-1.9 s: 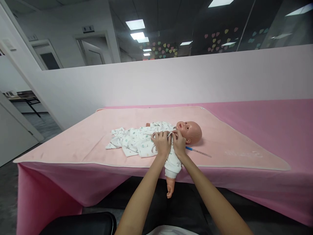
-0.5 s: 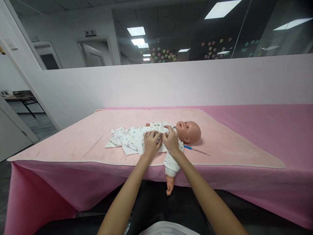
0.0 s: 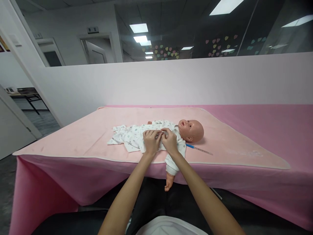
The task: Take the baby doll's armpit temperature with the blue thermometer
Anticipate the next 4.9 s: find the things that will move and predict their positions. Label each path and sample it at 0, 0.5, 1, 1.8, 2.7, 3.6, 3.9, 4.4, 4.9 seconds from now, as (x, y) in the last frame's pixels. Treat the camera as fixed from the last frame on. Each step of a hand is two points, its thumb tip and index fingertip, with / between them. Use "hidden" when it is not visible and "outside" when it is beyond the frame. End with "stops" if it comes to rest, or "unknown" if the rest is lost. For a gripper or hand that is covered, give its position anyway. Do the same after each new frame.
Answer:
left hand: (161, 133)/(161, 132) (160, 132)/(161, 131) (161, 132)/(162, 131) (162, 133)/(162, 132) (162, 133)/(161, 133) (161, 133)/(161, 134) (156, 133)/(157, 132) (151, 135)/(153, 135) (151, 135)/(153, 135)
right hand: (165, 134)/(161, 131) (163, 133)/(160, 130) (165, 133)/(162, 131) (165, 133)/(162, 130) (164, 132)/(163, 131) (165, 133)/(162, 130) (166, 132)/(165, 131) (155, 138)/(152, 132) (155, 136)/(154, 135)

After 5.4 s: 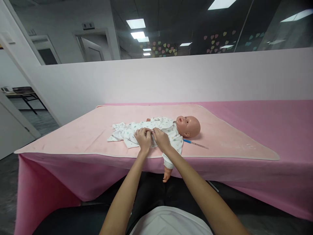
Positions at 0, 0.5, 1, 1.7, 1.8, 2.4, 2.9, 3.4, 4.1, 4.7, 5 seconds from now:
blue-tipped thermometer: (195, 144) (195, 144) (195, 144) (195, 144) (195, 144) (195, 124) hidden hidden hidden hidden hidden
left hand: (148, 132)/(151, 132) (147, 130)/(149, 127) (149, 132)/(150, 128) (146, 126)/(150, 120) (157, 121)/(160, 119) (163, 118)/(161, 123) (162, 112)/(162, 111) (142, 113)/(146, 114) (141, 132)/(146, 132) (158, 119)/(156, 120) (159, 120)/(155, 122)
right hand: (153, 132)/(153, 133) (158, 129)/(155, 127) (153, 131)/(152, 131) (194, 136)/(192, 134) (202, 144)/(202, 142) (209, 130)/(207, 130) (167, 117)/(165, 115) (172, 116)/(170, 117) (173, 123)/(172, 126) (189, 114)/(186, 117) (194, 116)/(185, 120)

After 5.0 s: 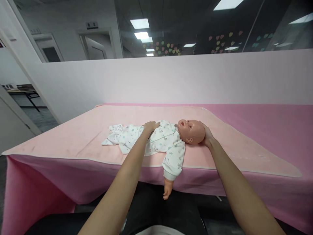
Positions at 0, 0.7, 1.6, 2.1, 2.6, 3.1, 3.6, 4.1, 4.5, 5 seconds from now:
blue-tipped thermometer: hidden hidden hidden hidden hidden hidden hidden (170, 122) (182, 125) (180, 126)
right hand: (199, 121)/(188, 124) (200, 122)/(188, 124) (199, 121)/(187, 123) (201, 121)/(189, 124) (199, 121)/(188, 123) (197, 123)/(188, 125) (176, 120)/(174, 122) (178, 122)/(175, 124) (196, 128)/(192, 127) (196, 130)/(192, 128)

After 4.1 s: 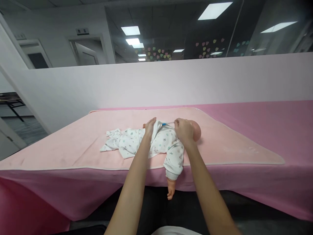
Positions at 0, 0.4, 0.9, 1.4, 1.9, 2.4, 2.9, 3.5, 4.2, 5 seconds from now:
blue-tipped thermometer: (169, 123) (181, 124) (179, 126) (200, 151) stops
left hand: (156, 119)/(157, 118) (173, 130)/(173, 130) (173, 132)/(173, 129) (172, 132)/(172, 128) (168, 127)/(166, 124) (170, 130)/(172, 130) (171, 129)/(171, 128) (172, 131)/(172, 128) (170, 129)/(171, 128) (170, 128)/(169, 127)
right hand: (176, 123)/(173, 125) (195, 127)/(191, 126) (194, 128)/(190, 127) (212, 152)/(210, 151) (168, 131)/(167, 130) (173, 131)/(169, 129) (172, 131)/(169, 128) stops

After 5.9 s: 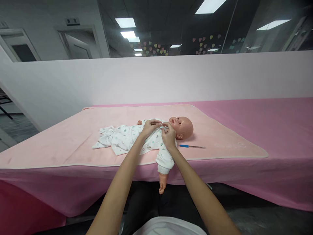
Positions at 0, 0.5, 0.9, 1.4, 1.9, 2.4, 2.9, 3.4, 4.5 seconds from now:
left hand: (162, 125)/(161, 123) (162, 126)/(163, 124) (162, 128)/(165, 126) (162, 127)/(163, 122) (161, 126)/(161, 119) (162, 127)/(163, 122) (149, 133)/(152, 131) stops
right hand: (164, 129)/(162, 125) (164, 128)/(162, 126) (164, 127)/(162, 126) (165, 128)/(161, 127) (164, 126)/(162, 125) (167, 127)/(162, 125) (152, 132)/(148, 131) (155, 130)/(153, 128) (152, 132)/(150, 132)

